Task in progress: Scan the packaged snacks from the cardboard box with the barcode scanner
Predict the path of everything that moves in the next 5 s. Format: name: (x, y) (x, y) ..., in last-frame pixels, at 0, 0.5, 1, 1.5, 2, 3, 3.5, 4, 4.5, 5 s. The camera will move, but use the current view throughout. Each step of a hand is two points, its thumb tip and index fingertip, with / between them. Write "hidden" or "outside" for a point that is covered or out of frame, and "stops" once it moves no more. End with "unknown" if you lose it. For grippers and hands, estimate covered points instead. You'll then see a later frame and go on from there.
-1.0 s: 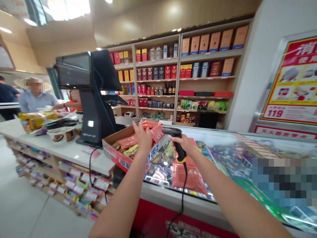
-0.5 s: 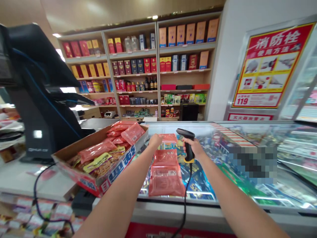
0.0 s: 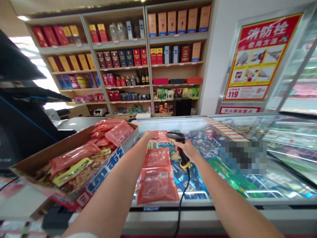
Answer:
black and yellow barcode scanner: (179, 144) (179, 144) (177, 146) (177, 146) (149, 140) (179, 145) (176, 146) stops
pink snack packet: (160, 136) (152, 137) (154, 138) (153, 138) (133, 142) (79, 155) stops
pink snack packet: (157, 157) (157, 157) (157, 157) (157, 157) (157, 157) (157, 157) (156, 149) (151, 142) (148, 139) (149, 137)
pink snack packet: (157, 184) (157, 184) (157, 184) (157, 184) (157, 184) (161, 175) (156, 170) stops
left hand: (161, 133)/(153, 132) (150, 140)/(146, 138) (152, 142)/(149, 140) (151, 142)/(149, 140) unknown
right hand: (173, 143)/(177, 149) (174, 143)/(173, 143) (171, 146)/(174, 149) (171, 146)/(172, 147) (142, 142)/(145, 143) (172, 142)/(172, 144) (169, 143)/(171, 145) (170, 143)/(168, 145) (167, 147)/(168, 149) (168, 145)/(166, 148)

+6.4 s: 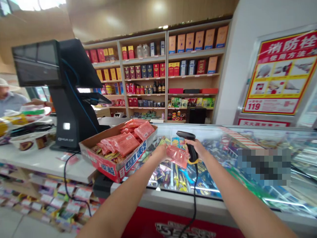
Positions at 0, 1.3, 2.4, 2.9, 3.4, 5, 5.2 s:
black and yellow barcode scanner: (189, 143) (191, 147) (168, 135) (159, 140) hidden (194, 149) (194, 149)
pink snack packet: (177, 155) (168, 140) (140, 127) (126, 141) (129, 138) hidden hidden
pink snack packet: (144, 130) (144, 130) (144, 130) (144, 130) (144, 130) (146, 130) (151, 129)
left hand: (172, 162)/(168, 150) (167, 140)/(162, 140) (139, 130)/(134, 129) (129, 142)/(122, 129) (134, 146)/(131, 132) (145, 129)/(141, 129) unknown
right hand: (185, 141)/(184, 145) (185, 143)/(186, 148) (162, 133)/(162, 137) (153, 137)/(153, 140) unknown

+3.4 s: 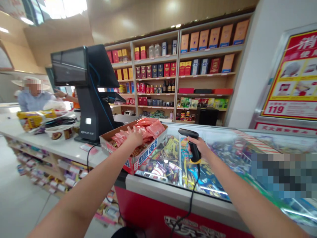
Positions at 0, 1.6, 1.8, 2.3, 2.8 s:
black and yellow barcode scanner: hidden (205, 150) (205, 150) (204, 150) (196, 138)
pink snack packet: (155, 128) (158, 127) (162, 126) (174, 123) (178, 141)
left hand: (146, 142)/(143, 130) (156, 127)/(152, 126) unknown

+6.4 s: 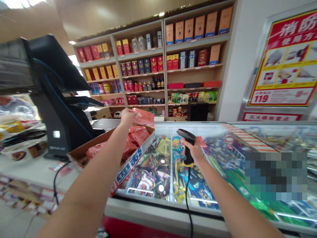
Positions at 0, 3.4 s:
black and yellow barcode scanner: (188, 143) (178, 151)
pink snack packet: (143, 117) (196, 144)
right hand: (182, 141)/(183, 142) (173, 153)/(175, 154)

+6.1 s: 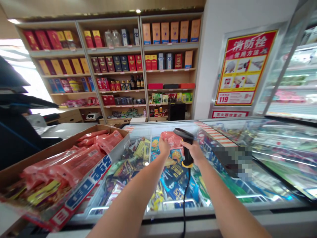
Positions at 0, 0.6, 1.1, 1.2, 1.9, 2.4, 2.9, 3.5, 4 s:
black and yellow barcode scanner: (186, 143) (161, 146) (147, 152) (148, 151) (147, 153) (148, 152) (163, 140) (158, 143) (156, 145)
pink snack packet: (109, 141) (114, 140) (111, 135) (108, 125) (128, 144) (127, 147) (150, 144) (148, 146) (148, 146)
left hand: (165, 139)/(166, 139) (121, 132)/(117, 130) (116, 131)/(112, 132) (116, 130)/(111, 129) (134, 151)/(131, 151) (134, 151)/(130, 151) (151, 142)/(151, 143) unknown
right hand: (179, 141)/(181, 146) (154, 146)/(156, 148) (141, 153)/(143, 152) (143, 152)/(145, 151) (140, 157)/(144, 158) (141, 155)/(145, 157) (156, 139)/(159, 142) (151, 144)/(153, 149) (149, 146)/(152, 149)

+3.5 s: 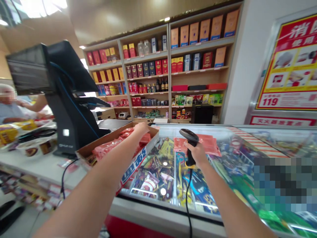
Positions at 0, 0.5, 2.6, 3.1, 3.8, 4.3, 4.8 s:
black and yellow barcode scanner: (191, 143) (189, 144) (209, 137) (203, 137) (199, 138) (186, 147) (183, 148)
pink snack packet: (145, 138) (144, 136) (182, 140) (183, 143) (183, 143) hidden hidden
pink snack packet: hidden hidden (142, 139) (142, 139) (150, 125) (165, 140) (164, 139)
right hand: (184, 142)/(186, 148) (181, 144)/(184, 148) (202, 134)/(203, 138) (197, 135)/(198, 139) (193, 138)/(194, 140) (180, 150)/(183, 151) (177, 152)/(180, 155)

